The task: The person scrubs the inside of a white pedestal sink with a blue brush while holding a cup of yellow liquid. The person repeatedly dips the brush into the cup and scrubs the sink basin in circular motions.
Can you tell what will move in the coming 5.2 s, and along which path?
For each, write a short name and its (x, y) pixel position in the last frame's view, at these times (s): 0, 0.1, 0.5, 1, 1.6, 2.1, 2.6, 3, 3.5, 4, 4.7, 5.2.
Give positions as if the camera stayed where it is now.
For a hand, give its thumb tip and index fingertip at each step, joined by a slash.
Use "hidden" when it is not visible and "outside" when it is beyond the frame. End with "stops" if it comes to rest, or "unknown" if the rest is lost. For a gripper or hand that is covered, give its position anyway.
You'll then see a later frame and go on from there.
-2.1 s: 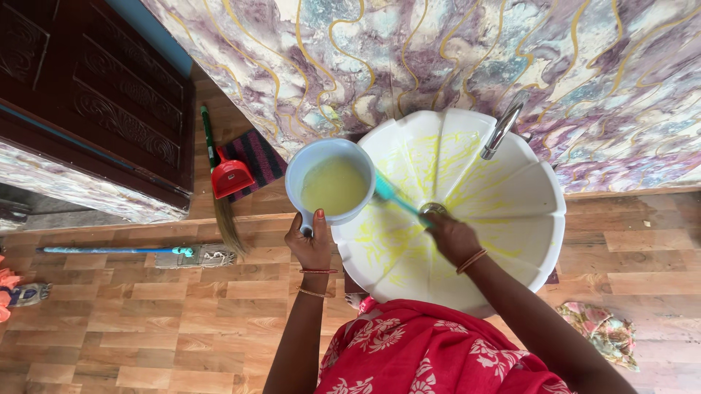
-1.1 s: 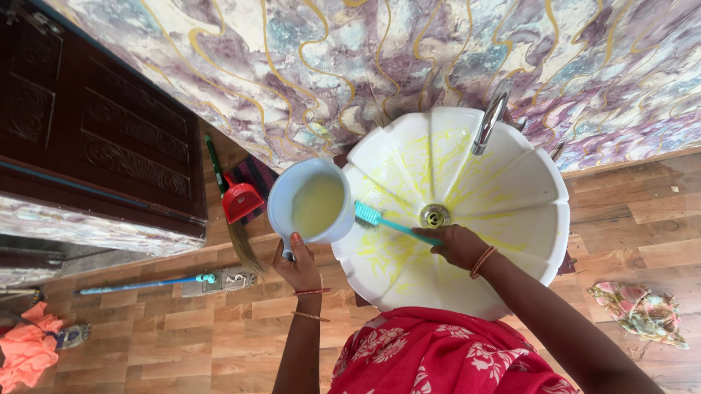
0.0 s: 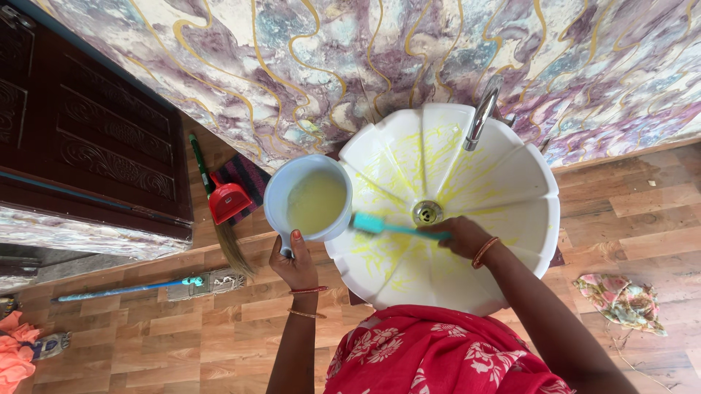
teal scrub brush: (400, 230) (430, 189) (403, 240) (408, 244) (408, 257) (422, 234) (449, 194) (466, 178) (463, 212) (438, 273) (525, 220) (460, 237)
right hand: (441, 247)/(420, 228) (459, 220)/(449, 196) (445, 254)/(422, 237) (453, 250)/(431, 233) (454, 270)/(432, 252) (468, 249)/(446, 231) (475, 230)/(464, 204) (484, 221)/(480, 193) (499, 237)/(482, 216) (489, 293)/(462, 268) (556, 259)/(540, 238) (492, 262)/(479, 242)

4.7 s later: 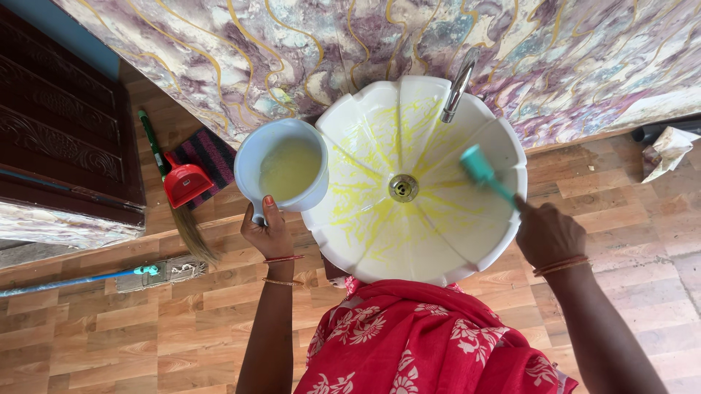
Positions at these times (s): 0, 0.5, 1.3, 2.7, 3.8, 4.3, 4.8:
teal scrub brush: (498, 187) (436, 206) (471, 146) (378, 164) (395, 143) (436, 131) (423, 159)
right hand: (526, 221)/(511, 204) (467, 228)/(455, 211) (484, 182)/(485, 161) (403, 185)/(393, 164) (412, 176)/(407, 149) (447, 171)/(452, 143) (443, 190)/(439, 165)

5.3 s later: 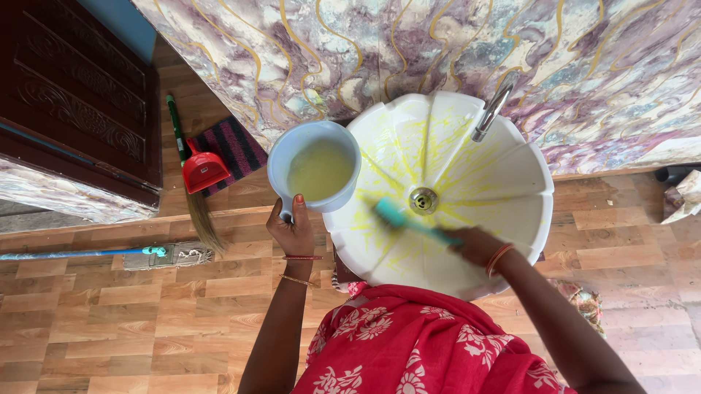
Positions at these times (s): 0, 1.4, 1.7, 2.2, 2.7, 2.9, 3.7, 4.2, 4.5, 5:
teal scrub brush: (418, 225) (546, 200) (448, 275) (451, 239) (497, 181) (413, 235) (434, 227) (401, 246) (496, 172) (443, 210)
right hand: (448, 248)/(434, 224) (578, 244)/(565, 221) (496, 297)/(476, 279) (475, 267)/(468, 242) (507, 217)/(509, 192) (443, 260)/(433, 238) (460, 250)/(449, 229) (435, 267)/(422, 245) (499, 212)/(504, 188) (464, 236)/(458, 213)

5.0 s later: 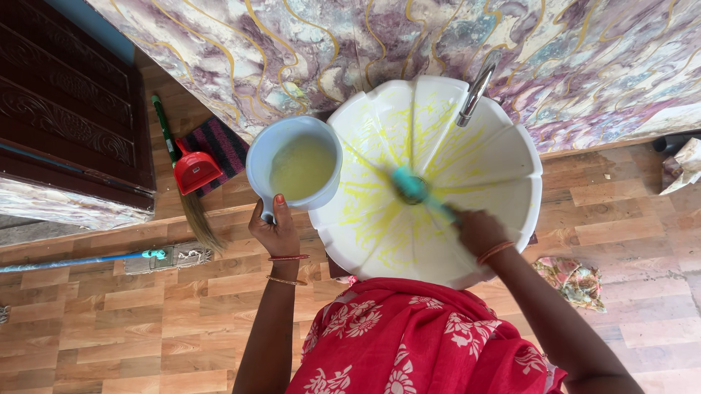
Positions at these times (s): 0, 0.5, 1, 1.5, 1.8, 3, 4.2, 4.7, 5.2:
teal scrub brush: (430, 201) (385, 228) (412, 202) (432, 141) (388, 215) (380, 197) (386, 180) (380, 190) (378, 184)
left hand: (278, 195)/(285, 195) (284, 197)/(287, 201) (282, 198)/(287, 199) (282, 199)/(287, 200) (283, 200)/(287, 201) (275, 205)/(278, 205) (267, 201)/(274, 203) stops
right hand: (453, 226)/(446, 203) (413, 254)/(402, 231) (434, 232)/(428, 207) (448, 182)/(445, 155) (427, 226)/(405, 208) (411, 215)/(406, 196) (419, 207)/(411, 184) (409, 213)/(398, 191) (411, 206)/(399, 183)

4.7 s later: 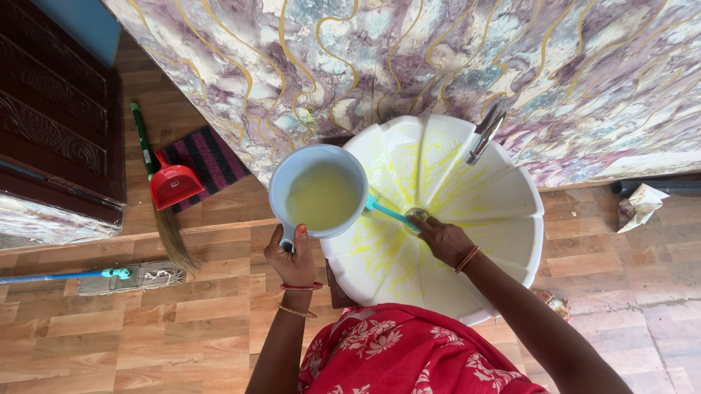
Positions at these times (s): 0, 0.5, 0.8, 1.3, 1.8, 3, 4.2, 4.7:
teal scrub brush: (394, 214) (395, 209) (447, 166) (438, 174) (442, 171) (452, 171) (445, 174) (457, 167)
right hand: (422, 238)/(413, 216) (426, 232)/(417, 209) (459, 206)/(460, 183) (454, 212)/(454, 188) (454, 211)/(455, 186) (461, 212)/(464, 185) (459, 214)/(461, 187) (469, 209)/(472, 183)

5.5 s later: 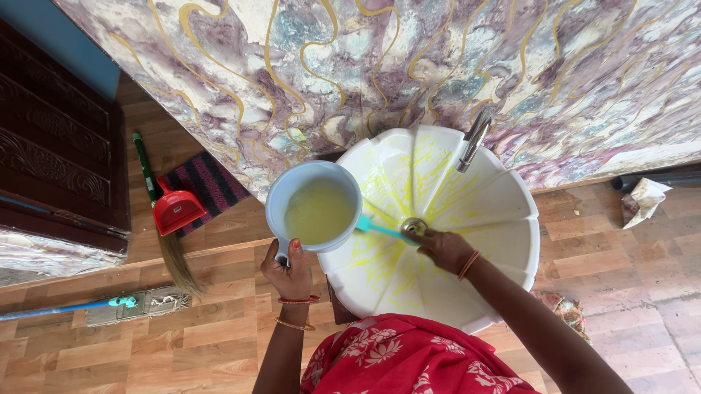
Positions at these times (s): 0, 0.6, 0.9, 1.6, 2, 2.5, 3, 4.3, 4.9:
teal scrub brush: (390, 233) (393, 228) (446, 175) (432, 188) (428, 189) (416, 202) (401, 212) (466, 190) (478, 186)
right hand: (421, 250)/(407, 229) (425, 246)/(410, 223) (461, 214)/(461, 188) (450, 224)/(443, 199) (450, 222)/(445, 197) (443, 228)/(432, 205) (436, 233)/(422, 213) (474, 229)/(479, 205) (478, 229)/(485, 203)

